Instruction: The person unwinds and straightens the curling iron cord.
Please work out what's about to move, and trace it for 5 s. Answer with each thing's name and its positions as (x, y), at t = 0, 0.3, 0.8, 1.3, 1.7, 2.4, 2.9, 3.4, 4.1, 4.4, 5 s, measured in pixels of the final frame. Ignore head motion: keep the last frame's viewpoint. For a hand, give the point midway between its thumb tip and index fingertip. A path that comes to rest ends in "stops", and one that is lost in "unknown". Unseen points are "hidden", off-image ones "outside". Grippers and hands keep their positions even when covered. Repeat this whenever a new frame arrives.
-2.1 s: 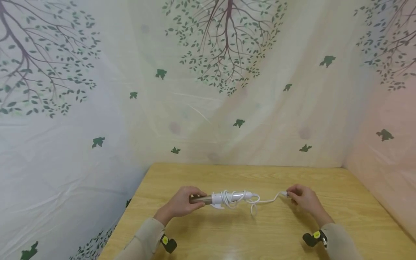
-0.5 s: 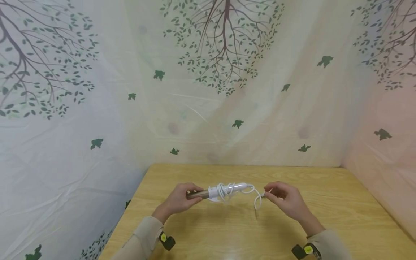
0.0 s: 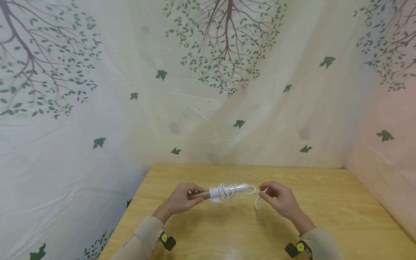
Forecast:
right hand: (260, 192) (259, 192) (259, 192) (259, 197) (259, 205) (258, 218) (263, 209) (267, 184) (275, 159) (275, 167) (274, 186)

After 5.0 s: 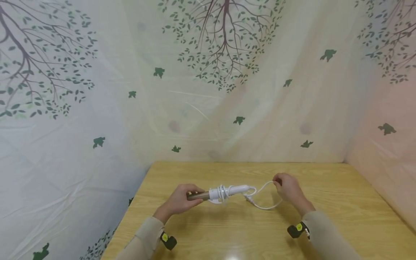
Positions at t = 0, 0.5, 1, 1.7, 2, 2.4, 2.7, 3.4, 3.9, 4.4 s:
right hand: (275, 182) (270, 200) (269, 213) (269, 207) (271, 191) (277, 165) (282, 143) (291, 143) (293, 156) (291, 176)

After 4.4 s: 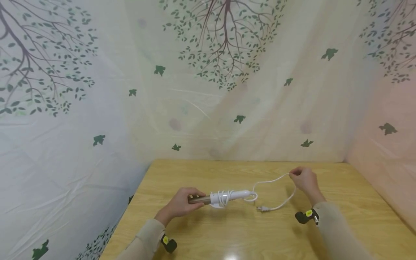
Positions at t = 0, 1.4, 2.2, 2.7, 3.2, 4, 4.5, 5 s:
white curling iron with cord: (220, 198) (220, 196) (219, 191) (219, 187) (219, 183) (222, 184) stops
left hand: (206, 201) (206, 200) (205, 195) (205, 191) (205, 187) (208, 188) stops
right hand: (291, 175) (282, 197) (263, 197) (246, 203) (233, 200) (227, 196) (227, 198) (233, 199)

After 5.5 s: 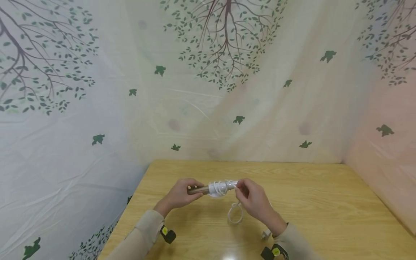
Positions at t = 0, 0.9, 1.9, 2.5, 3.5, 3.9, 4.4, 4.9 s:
right hand: (237, 189) (255, 172) (260, 185) (261, 199) (258, 218) (258, 217) (258, 188) (264, 169)

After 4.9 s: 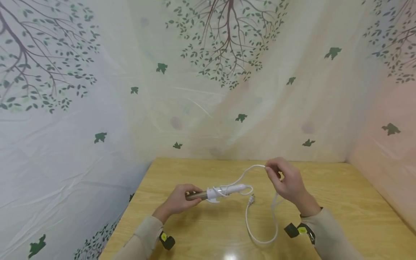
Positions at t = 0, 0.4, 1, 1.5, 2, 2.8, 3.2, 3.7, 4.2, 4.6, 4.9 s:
white curling iron with cord: (216, 192) (218, 195) (217, 195) (215, 193) (213, 192) (214, 191) (217, 191) (217, 186) (218, 183) (218, 179) (220, 179)
left hand: (203, 197) (204, 199) (203, 199) (201, 197) (200, 198) (201, 197) (203, 195) (203, 191) (204, 188) (204, 185) (206, 183)
right hand: (267, 168) (273, 163) (280, 171) (285, 186) (291, 192) (286, 199) (284, 192) (278, 186) (263, 190) (245, 199) (234, 199)

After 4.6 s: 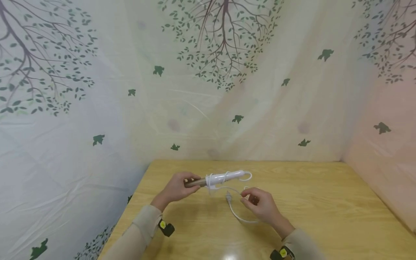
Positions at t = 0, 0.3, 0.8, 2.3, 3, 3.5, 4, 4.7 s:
white curling iron with cord: (215, 179) (217, 179) (217, 179) (219, 181) (217, 183) (216, 185) stops
right hand: (242, 198) (231, 198) (221, 197) (215, 200) (225, 198) (231, 186) (242, 175) (248, 174)

